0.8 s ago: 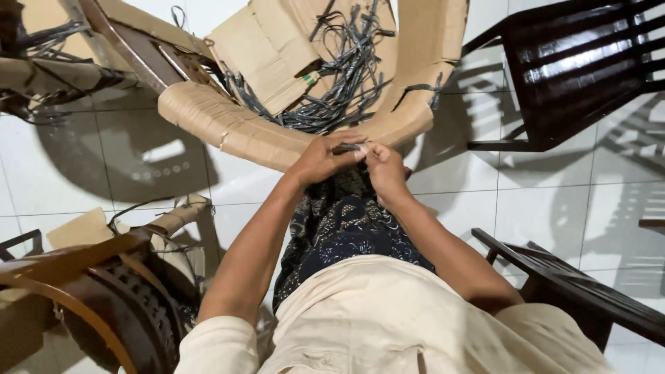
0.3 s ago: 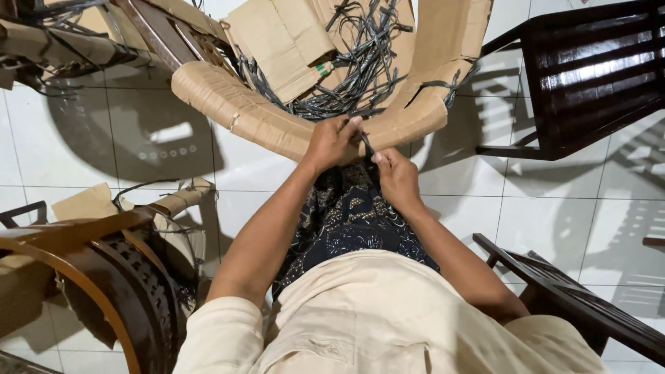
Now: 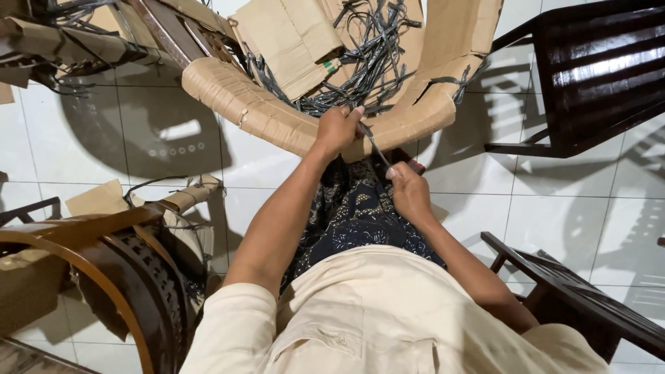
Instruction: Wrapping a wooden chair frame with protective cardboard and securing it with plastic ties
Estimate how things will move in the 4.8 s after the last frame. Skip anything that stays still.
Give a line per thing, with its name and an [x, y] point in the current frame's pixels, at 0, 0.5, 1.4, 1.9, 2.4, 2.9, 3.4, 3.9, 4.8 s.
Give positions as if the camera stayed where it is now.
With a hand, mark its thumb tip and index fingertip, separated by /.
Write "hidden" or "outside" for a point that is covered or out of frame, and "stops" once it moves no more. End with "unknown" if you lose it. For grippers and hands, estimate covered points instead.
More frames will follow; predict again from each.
dark plastic tie strip: [374, 145] [384, 149] [376, 128] [373, 126] [375, 123] [372, 126] [371, 131] [374, 131] [375, 135]
left hand: [365, 111]/[359, 131] [383, 139]/[384, 135] [379, 130]/[377, 130] [372, 125]/[373, 124] [376, 133]/[370, 110] [375, 135]/[367, 112] [369, 132]/[364, 122] [372, 137]/[374, 128] [363, 132]/[364, 121]
right hand: [394, 171]/[387, 176] [403, 167]/[398, 172] [386, 140]/[380, 136] [372, 132]/[378, 132] [375, 130]/[377, 127] [375, 137]/[374, 129] [376, 133]/[374, 134] [379, 129]/[376, 130] [431, 127]/[430, 131]

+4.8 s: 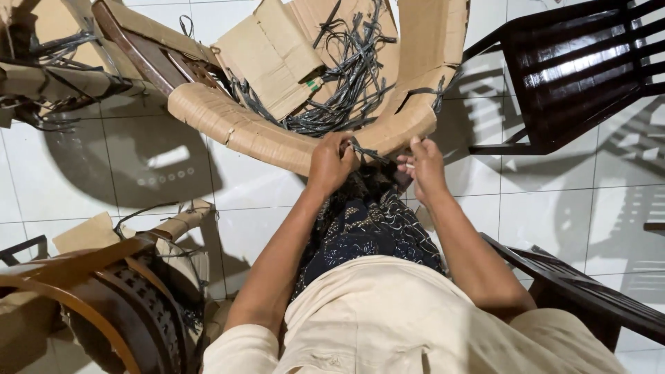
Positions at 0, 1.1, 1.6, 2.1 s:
left hand: [351, 149]/[351, 139] [295, 169]/[274, 148] [292, 158]/[276, 146] [265, 126]/[253, 133]
right hand: [415, 140]/[414, 143] [427, 130]/[433, 114] [302, 179]/[302, 153] [305, 178]/[304, 153]

